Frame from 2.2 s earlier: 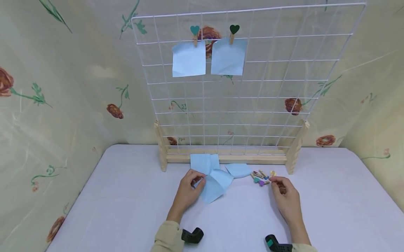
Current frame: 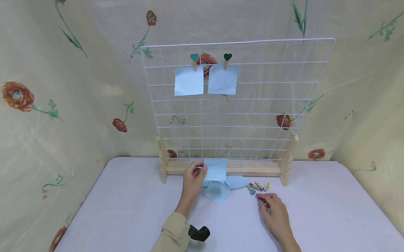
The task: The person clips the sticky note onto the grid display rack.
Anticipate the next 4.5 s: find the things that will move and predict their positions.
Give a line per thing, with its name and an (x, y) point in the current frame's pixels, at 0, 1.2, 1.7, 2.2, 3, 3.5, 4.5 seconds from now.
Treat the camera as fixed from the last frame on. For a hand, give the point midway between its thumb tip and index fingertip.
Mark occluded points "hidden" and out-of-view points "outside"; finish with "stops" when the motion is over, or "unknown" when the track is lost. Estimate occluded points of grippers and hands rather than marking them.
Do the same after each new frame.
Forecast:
light blue sticky note: (215, 169) (226, 152) (233, 147) (235, 143) (241, 132) (243, 129) (247, 122)
purple heart clothespin: (259, 200) (249, 206) (239, 210) (238, 210) (243, 205) (246, 194) (264, 153)
left hand: (214, 163) (223, 146) (230, 142) (232, 137) (237, 128) (238, 124) (241, 119)
right hand: (262, 193) (252, 201) (241, 204) (240, 202) (245, 198) (249, 188) (266, 152)

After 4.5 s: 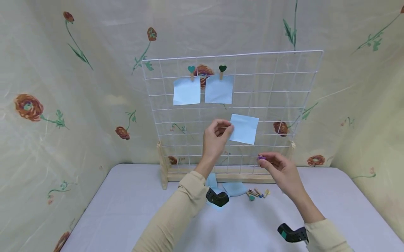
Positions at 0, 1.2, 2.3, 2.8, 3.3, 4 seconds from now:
light blue sticky note: (244, 129) (249, 115) (250, 105) (252, 102) (253, 97) (253, 93)
purple heart clothespin: (261, 158) (272, 133) (274, 114) (273, 109) (274, 103) (273, 98)
left hand: (237, 126) (242, 118) (243, 110) (245, 107) (244, 104) (245, 100)
right hand: (263, 157) (273, 132) (274, 116) (274, 110) (275, 105) (273, 100)

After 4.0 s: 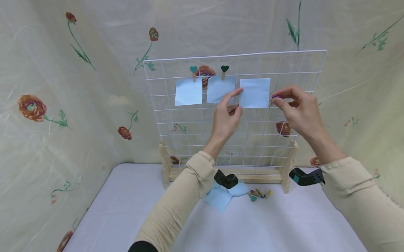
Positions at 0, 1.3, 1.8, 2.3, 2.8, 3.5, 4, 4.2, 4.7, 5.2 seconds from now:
purple heart clothespin: (276, 98) (273, 77) (271, 73) (269, 70) (266, 69) (264, 69) stops
right hand: (276, 100) (274, 80) (273, 74) (270, 73) (268, 72) (266, 71) stops

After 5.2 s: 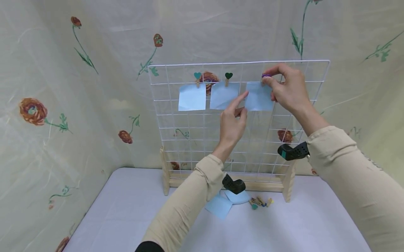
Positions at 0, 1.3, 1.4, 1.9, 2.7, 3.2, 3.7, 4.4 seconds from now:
left hand: (252, 102) (249, 109) (249, 109) (250, 111) (240, 122) (225, 136) (214, 154) (213, 165)
right hand: (267, 81) (268, 79) (268, 79) (274, 76) (290, 105) (284, 128) (280, 147) (275, 161)

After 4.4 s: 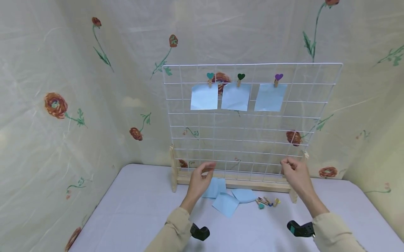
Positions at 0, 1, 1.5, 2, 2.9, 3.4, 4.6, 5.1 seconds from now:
light blue sticky note: (226, 204) (226, 204) (226, 204) (226, 204) (226, 204) (228, 207) (224, 206) (225, 193)
left hand: (221, 164) (220, 182) (217, 184) (217, 186) (224, 192) (228, 196) (224, 196) (223, 190)
right hand: (284, 162) (277, 194) (276, 200) (274, 203) (274, 200) (274, 200) (286, 195) (279, 196)

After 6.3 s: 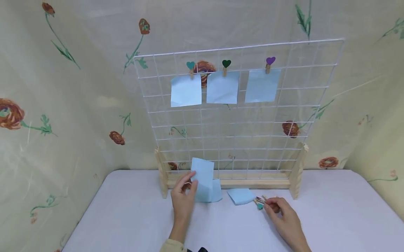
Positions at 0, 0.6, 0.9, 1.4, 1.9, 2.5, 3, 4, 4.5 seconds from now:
light blue sticky note: (202, 171) (196, 161) (197, 159) (199, 155) (199, 151) (199, 147) (201, 142) (193, 135) (190, 132)
teal heart clothespin: (259, 206) (259, 206) (260, 207) (260, 207) (260, 208) (253, 210) (254, 209) (269, 203) (267, 201)
left hand: (204, 174) (199, 164) (199, 161) (201, 158) (201, 155) (201, 150) (202, 147) (196, 139) (193, 136)
right hand: (269, 198) (264, 201) (265, 203) (266, 202) (267, 205) (262, 200) (260, 203) (272, 192) (272, 192)

